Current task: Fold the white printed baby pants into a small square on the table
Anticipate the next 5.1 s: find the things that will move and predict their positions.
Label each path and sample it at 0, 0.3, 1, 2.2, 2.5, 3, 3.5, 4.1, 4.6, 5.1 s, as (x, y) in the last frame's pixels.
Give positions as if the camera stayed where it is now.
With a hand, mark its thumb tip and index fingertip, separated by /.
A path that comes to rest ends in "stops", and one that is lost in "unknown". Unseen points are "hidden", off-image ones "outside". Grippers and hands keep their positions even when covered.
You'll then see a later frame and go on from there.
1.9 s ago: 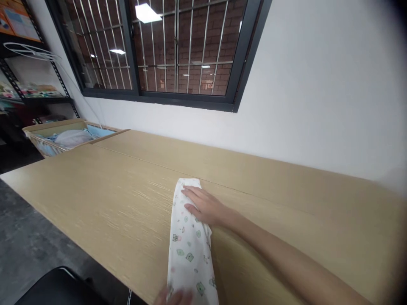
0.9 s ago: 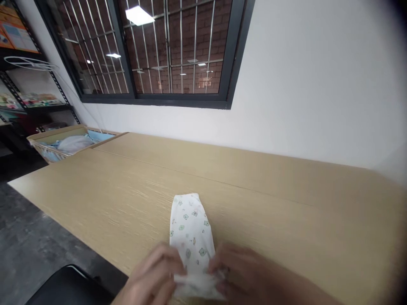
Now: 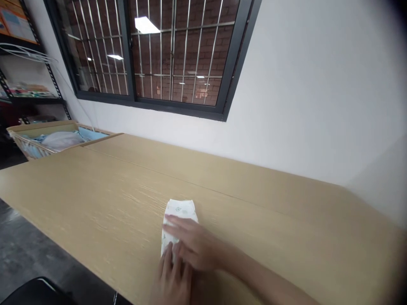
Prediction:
white printed baby pants: (180, 222) (182, 230) (181, 235) (179, 215) (180, 210) (179, 205) (182, 211) (184, 202) (179, 219) (180, 211)
left hand: (193, 272)/(193, 252) (189, 283)/(193, 263) (193, 285)/(189, 252) (169, 224)/(165, 223) (167, 207)/(163, 211) (181, 224)/(181, 201) (180, 232)/(170, 205) (171, 209)/(173, 209) (171, 230)/(168, 220) (186, 258)/(187, 239)
right hand: (174, 250)/(163, 227) (162, 283)/(147, 261) (174, 221)/(166, 205) (192, 211)/(193, 217) (191, 203)/(191, 199) (178, 217)/(174, 200) (190, 223)/(188, 201) (192, 202)/(188, 192) (183, 197)/(184, 192) (171, 244)/(157, 233)

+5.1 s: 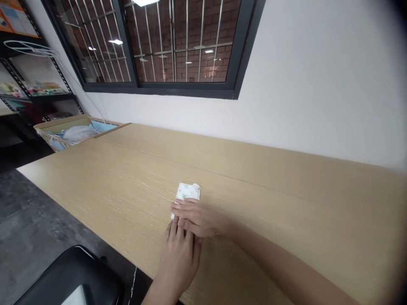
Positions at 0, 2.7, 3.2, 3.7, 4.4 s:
white printed baby pants: (187, 196) (80, 287) outside (164, 254) (191, 199)
right hand: (177, 226)/(165, 216) outside/(78, 279) outside/(103, 298) (204, 222)/(206, 215) (215, 174)/(211, 175)

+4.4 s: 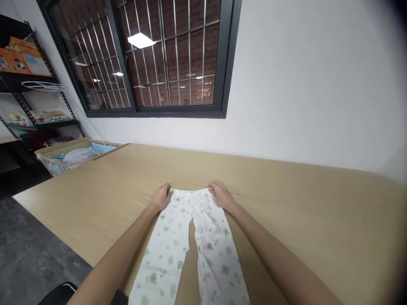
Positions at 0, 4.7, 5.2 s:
white printed baby pants: (189, 217) (188, 249) (189, 250)
right hand: (212, 189)/(208, 190) (179, 207)/(175, 193) outside

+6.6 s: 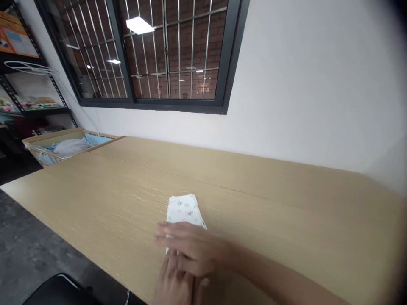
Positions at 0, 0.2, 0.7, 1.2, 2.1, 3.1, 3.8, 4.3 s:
white printed baby pants: (184, 218) (186, 223) (185, 232) (186, 228) (183, 210) (182, 200) (186, 205) (187, 201)
left hand: (198, 277)/(195, 253) (195, 280)/(194, 257) (195, 277)/(188, 246) (189, 267)/(187, 246) unknown
right hand: (172, 263)/(156, 238) (168, 284)/(150, 262) (173, 225)/(164, 210) (181, 208)/(176, 192) (195, 204)/(195, 206) (181, 210)/(178, 195) (187, 218)/(185, 194) (193, 210)/(185, 193)

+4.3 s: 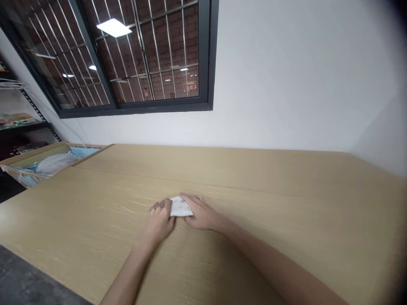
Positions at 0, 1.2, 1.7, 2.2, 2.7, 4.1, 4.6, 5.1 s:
white printed baby pants: (181, 207) (183, 204) (182, 211) (185, 214) (184, 213) outside outside (165, 292)
left hand: (170, 214)/(174, 205) (197, 244)/(200, 232) (193, 235)/(198, 229) (174, 209)/(170, 217) (176, 210)/(172, 214) unknown
right hand: (187, 215)/(178, 198) (176, 224)/(164, 224) (187, 207)/(181, 193) (189, 204)/(188, 194) (189, 206)/(187, 202) outside outside (189, 222)/(194, 212)

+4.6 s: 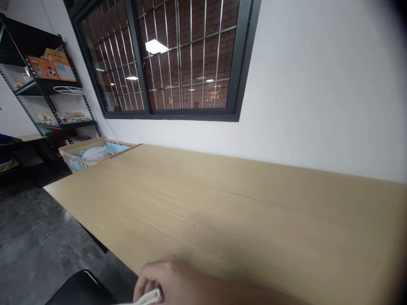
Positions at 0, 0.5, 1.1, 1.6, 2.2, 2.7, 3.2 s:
white printed baby pants: (146, 298) (204, 261) (201, 221) (202, 209) stops
right hand: outside (225, 213)/(226, 207) (223, 196)/(220, 197) (221, 187)/(220, 188) stops

